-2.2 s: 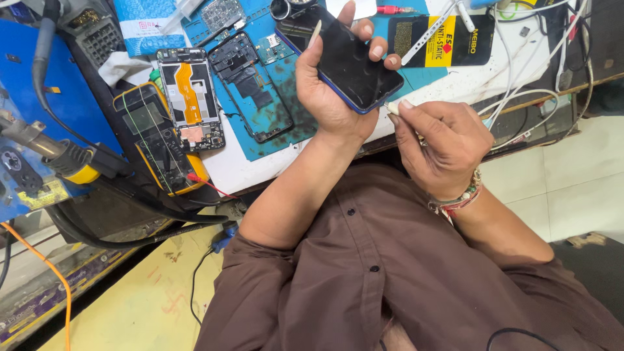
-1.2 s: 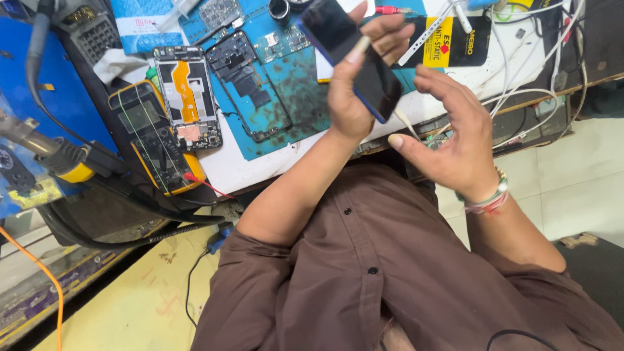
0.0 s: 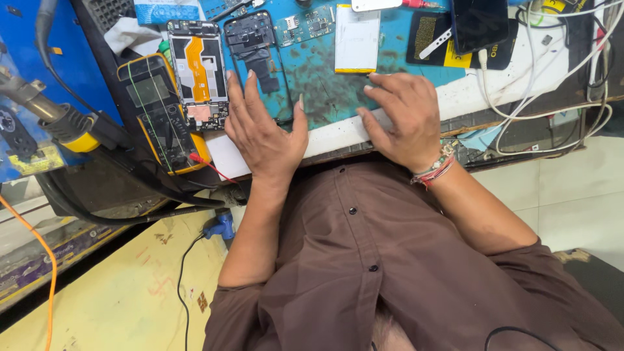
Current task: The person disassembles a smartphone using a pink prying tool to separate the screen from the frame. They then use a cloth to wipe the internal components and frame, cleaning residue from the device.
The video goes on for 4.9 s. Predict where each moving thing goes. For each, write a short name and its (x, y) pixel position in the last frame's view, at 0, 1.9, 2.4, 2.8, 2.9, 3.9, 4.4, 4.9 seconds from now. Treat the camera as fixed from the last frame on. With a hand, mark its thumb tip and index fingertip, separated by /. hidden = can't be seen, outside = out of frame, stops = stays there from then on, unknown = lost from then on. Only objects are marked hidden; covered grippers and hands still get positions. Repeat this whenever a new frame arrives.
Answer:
black plastic phone rear frame: (258, 66) (315, 96) (261, 33) (241, 20) stops
phone chassis with orange flex cable: (198, 74) (198, 74) (198, 74) (198, 74) (198, 74) (198, 74) (199, 78) (191, 86)
pink utility knife: hidden hidden (461, 31) (376, 118) (372, 119) (337, 68) (342, 80) (346, 83)
left hand: (299, 103)/(247, 74) (333, 150)/(326, 140) (262, 34)/(259, 24) (334, 129)/(333, 114) (332, 129)/(333, 118) (241, 112)/(176, 96) (231, 123)/(199, 103) (202, 118)/(165, 102)

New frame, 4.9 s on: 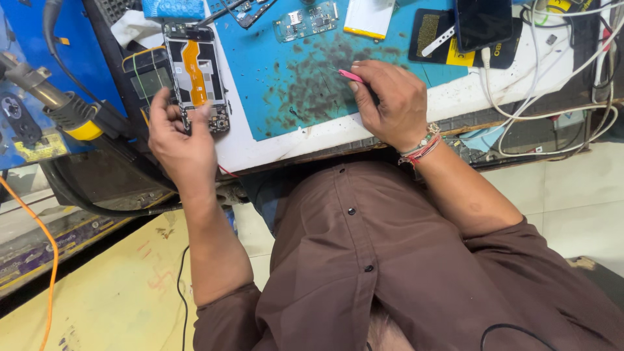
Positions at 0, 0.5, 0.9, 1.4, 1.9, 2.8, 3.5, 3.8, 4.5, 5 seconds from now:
phone chassis with orange flex cable: (196, 78) (308, 88) (333, 90) (325, 100) (318, 100) (320, 96) (315, 97) (315, 98) (318, 100) (316, 87)
pink utility knife: (352, 76) (372, 59) (386, 50) (362, 71) hidden hidden (403, 72) (401, 74) (401, 74) (405, 93)
left hand: (207, 109)/(171, 92) (303, 131)/(302, 111) (363, 137)/(356, 105) (345, 155)/(319, 106) (351, 152)/(326, 113) stops
right hand: (351, 81)/(356, 70) (373, 64)/(373, 47) (384, 58)/(386, 26) (352, 67)/(352, 61) (330, 58)/(329, 54) (332, 66)/(326, 62) (337, 61)/(329, 55) (338, 62)/(328, 56) (332, 73)/(328, 75) (339, 103)/(332, 103)

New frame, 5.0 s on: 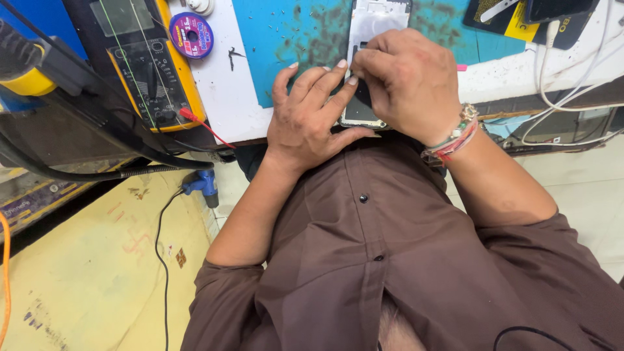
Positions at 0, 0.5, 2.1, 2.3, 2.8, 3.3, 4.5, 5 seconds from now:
phone chassis with orange flex cable: (369, 51) (369, 69) stops
pink utility knife: (461, 67) (466, 47) (468, 35) (468, 35) (470, 39) (470, 44) (473, 33) (472, 43)
left hand: (372, 134)/(352, 81) (372, 133)/(352, 81) (373, 131)/(352, 77) (371, 132)/(351, 79) (373, 132)/(351, 79) (371, 130)/(349, 72) (373, 134)/(334, 46) (372, 136)/(329, 44)
right hand: (371, 69)/(364, 69) (373, 10)/(367, 6) (371, 9)/(366, 9) (371, 17)/(367, 16) (375, 21)/(367, 17) (370, 32)/(369, 29) (374, 2)/(376, 7) (367, 38)/(366, 36)

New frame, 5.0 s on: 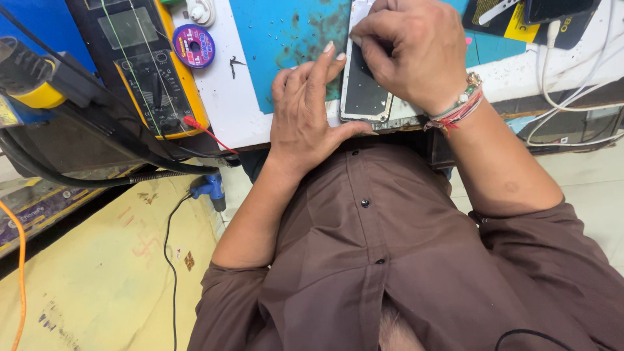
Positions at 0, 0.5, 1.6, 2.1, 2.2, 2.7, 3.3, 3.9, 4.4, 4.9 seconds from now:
phone chassis with orange flex cable: (365, 66) (367, 46) (364, 49) (365, 66) (365, 64) (363, 66) (375, 57) (371, 40) (361, 20) (364, 72)
pink utility knife: (468, 41) (459, 65) hidden hidden hidden (469, 29) (457, 96) (444, 129) (453, 151) (408, 167)
left hand: (372, 136)/(326, 47) (370, 135)/(313, 43) (372, 133)/(321, 45) (369, 136)/(319, 48) (370, 137)/(320, 47) (370, 138)/(320, 47) (372, 132)/(316, 43) (349, 111)/(347, 54) (294, 40)/(310, 25) (320, 57)/(342, 48)
right hand: (364, 40)/(362, 38) (361, 72)/(356, 68) (362, 68)/(362, 66) unknown

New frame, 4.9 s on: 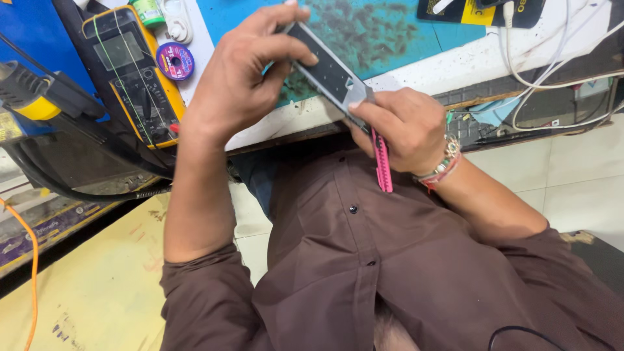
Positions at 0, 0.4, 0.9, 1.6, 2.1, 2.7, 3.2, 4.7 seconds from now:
phone chassis with orange flex cable: (330, 72) (303, 56) (306, 64) (314, 56) (315, 54) (321, 52) (156, 243) (317, 44)
pink utility knife: (381, 158) (356, 149) (392, 45) (403, 22) (397, 39) (389, 109) (211, 205) (396, 60)
left hand: (289, 62)/(305, 51) (317, 69)/(307, 43) (308, 69)/(296, 43) (310, 72)/(292, 40) (314, 72)/(293, 38) (322, 66)/(305, 34) (162, 239)/(146, 229) (311, 65)/(292, 14)
right hand: (353, 125)/(360, 105) (325, 127)/(335, 97) (356, 34)/(353, 20) (354, 17)/(353, 20) (351, 39)/(348, 44) (346, 109)/(345, 105) (169, 218)/(162, 195) (358, 47)/(354, 35)

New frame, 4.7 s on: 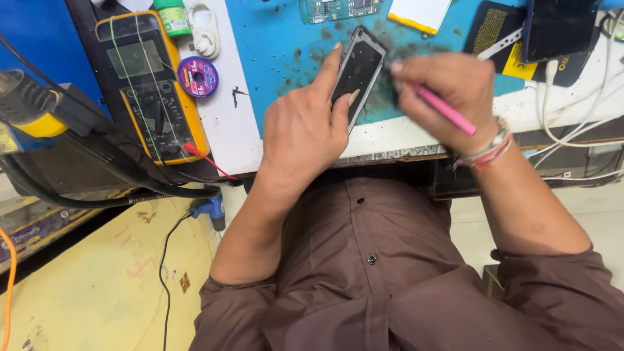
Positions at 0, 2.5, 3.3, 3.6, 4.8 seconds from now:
phone chassis with orange flex cable: (356, 78) (339, 67) (339, 73) (328, 59) (314, 73)
pink utility knife: (441, 107) (434, 63) (401, 139) (452, 127) (399, 152)
left hand: (347, 100)/(333, 43) (337, 80)/(319, 41) (335, 77)/(323, 55) (331, 61)/(315, 47) (275, 135)/(324, 46)
right hand: (400, 87)/(398, 75) (370, 45)/(368, 52) (351, 137)/(349, 133) (403, 105)/(402, 95) (367, 132)/(361, 126)

